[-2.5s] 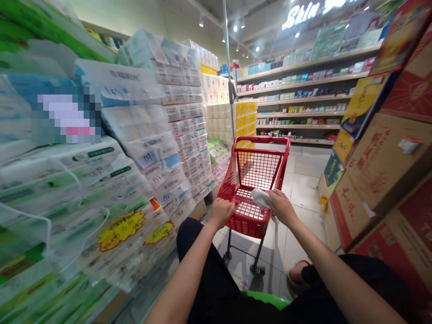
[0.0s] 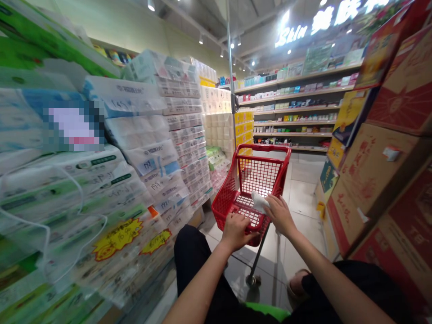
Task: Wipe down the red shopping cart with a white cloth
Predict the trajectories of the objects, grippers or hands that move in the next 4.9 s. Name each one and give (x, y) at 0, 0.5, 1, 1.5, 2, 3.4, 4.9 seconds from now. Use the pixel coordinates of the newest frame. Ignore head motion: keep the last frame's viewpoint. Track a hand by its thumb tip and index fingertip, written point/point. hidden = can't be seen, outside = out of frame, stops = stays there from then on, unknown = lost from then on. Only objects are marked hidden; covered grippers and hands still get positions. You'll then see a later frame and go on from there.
white cloth: (261, 203) (257, 212) (267, 198) (256, 213) (251, 215) (255, 210) (254, 205)
left hand: (260, 235)/(249, 227) (258, 234)/(252, 225) (258, 233)/(248, 228) (257, 234)/(249, 227) (248, 233)/(242, 230) (255, 230)/(248, 226) (253, 226)/(245, 221)
right hand: (265, 207)/(263, 200) (263, 218)/(259, 210) (273, 208)/(273, 198) (259, 218)/(256, 211) (253, 224)/(250, 217) (257, 218)/(254, 213) (255, 214)/(251, 207)

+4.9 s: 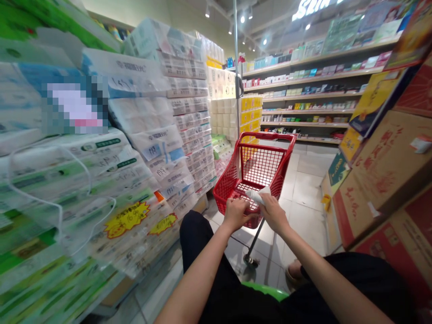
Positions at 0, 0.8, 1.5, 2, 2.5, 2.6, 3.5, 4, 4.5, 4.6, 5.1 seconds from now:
red shopping cart: (255, 178) (255, 178) (261, 180) (267, 179) (275, 181) (276, 181) (280, 182) (280, 181) (281, 183) (279, 183) (283, 182)
white cloth: (259, 195) (261, 192) (266, 186) (261, 189) (274, 186) (262, 191) (255, 195) (267, 190) (287, 185) (283, 185) (275, 190)
left hand: (257, 216)/(249, 211) (257, 215)/(246, 212) (241, 203)/(235, 208) (252, 203)/(249, 200) stops
right hand: (259, 204)/(255, 197) (262, 198)/(260, 192) (267, 188)/(267, 185) (261, 193)/(259, 187) (271, 191)/(270, 187) (263, 196)/(260, 192) (257, 203)/(252, 194) (267, 197)/(266, 190) (287, 193)/(285, 183) (283, 193)/(281, 185) (276, 197)/(274, 187)

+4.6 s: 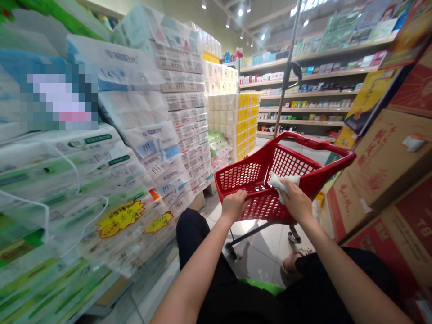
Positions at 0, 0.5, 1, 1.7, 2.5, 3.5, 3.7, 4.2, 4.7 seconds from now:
white cloth: (281, 183) (274, 188) (256, 192) (258, 192) (261, 192) (260, 192) (262, 191) (236, 194) (240, 197)
left hand: (250, 201)/(246, 198) (250, 202)/(246, 198) (252, 202)/(247, 197) (252, 202)/(248, 196) (258, 203)/(250, 194) (274, 194)/(271, 187) (274, 189)/(273, 187) (244, 195)/(247, 190) (247, 198)/(249, 193)
right hand: (281, 191)/(280, 182) (275, 194)/(273, 184) (255, 202)/(252, 191) (258, 201)/(255, 189) (260, 202)/(258, 188) (284, 189)/(283, 187) (281, 191)/(280, 187) (285, 190)/(282, 186) (260, 199)/(259, 193)

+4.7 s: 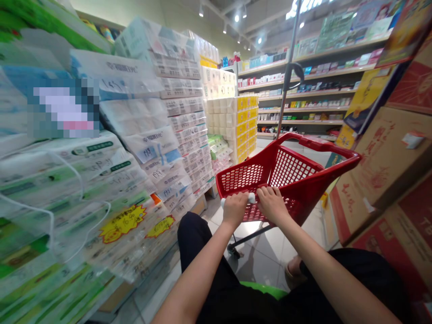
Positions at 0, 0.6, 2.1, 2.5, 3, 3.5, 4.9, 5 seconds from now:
red shopping cart: (281, 180) (282, 179) (284, 179) (282, 179) (279, 179) (273, 181) (257, 180) (257, 179)
white cloth: (238, 199) (240, 198) (237, 201) (254, 196) (246, 201) (258, 204) (257, 210) (258, 210)
left hand: (246, 201)/(247, 195) (249, 199)/(249, 195) (245, 205)/(247, 199) (262, 198)/(261, 194) (250, 205)/(252, 198) (264, 211)/(264, 200) (271, 213)/(270, 210) (271, 214)/(270, 211)
right hand: (259, 200)/(257, 195) (264, 200)/(262, 194) (271, 199)/(266, 194) (272, 197)/(267, 193) (277, 193)/(271, 190) (270, 202)/(263, 195) (281, 211)/(270, 199) (280, 211)/(269, 200)

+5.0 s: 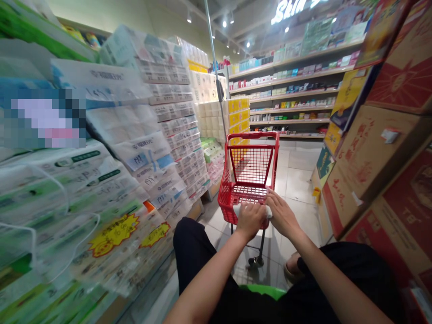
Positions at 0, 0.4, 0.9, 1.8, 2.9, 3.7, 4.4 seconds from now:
white cloth: (252, 211) (234, 207) (235, 206) (229, 205) (236, 207) (232, 205) (252, 206)
left hand: (265, 214)/(264, 211) (241, 211)/(241, 206) (240, 210)/(241, 206) (232, 210)/(236, 204) (248, 210)/(248, 205) (236, 208)/(239, 204) (250, 209)/(258, 205)
right hand: (273, 211)/(262, 200) (271, 207)/(261, 200) (258, 212)/(259, 208) (257, 211)/(260, 207) (258, 211)/(259, 207) (262, 209)/(263, 204) (272, 211)/(269, 206)

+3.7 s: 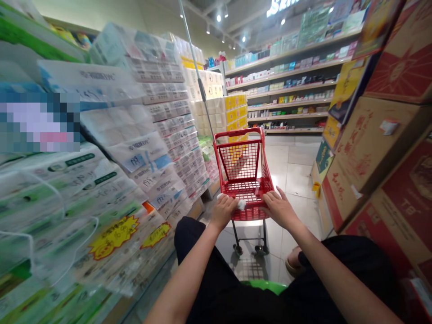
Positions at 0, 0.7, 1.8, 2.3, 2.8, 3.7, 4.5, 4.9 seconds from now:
white cloth: (232, 203) (251, 203) (245, 191) (256, 202) (252, 203) (237, 204) (226, 204) (243, 205)
left hand: (236, 206)/(239, 202) (250, 207)/(257, 202) (248, 197)/(251, 192) (271, 212)/(266, 207) (270, 209)/(265, 207) (252, 207)/(249, 205) (238, 210)/(239, 203) (257, 209)/(257, 201)
right hand: (262, 206)/(263, 201) (272, 208)/(269, 203) (280, 208)/(279, 204) (278, 207)/(277, 203) (273, 210)/(271, 206) (261, 205)/(261, 204) (258, 207)/(257, 204) (262, 206)/(261, 204)

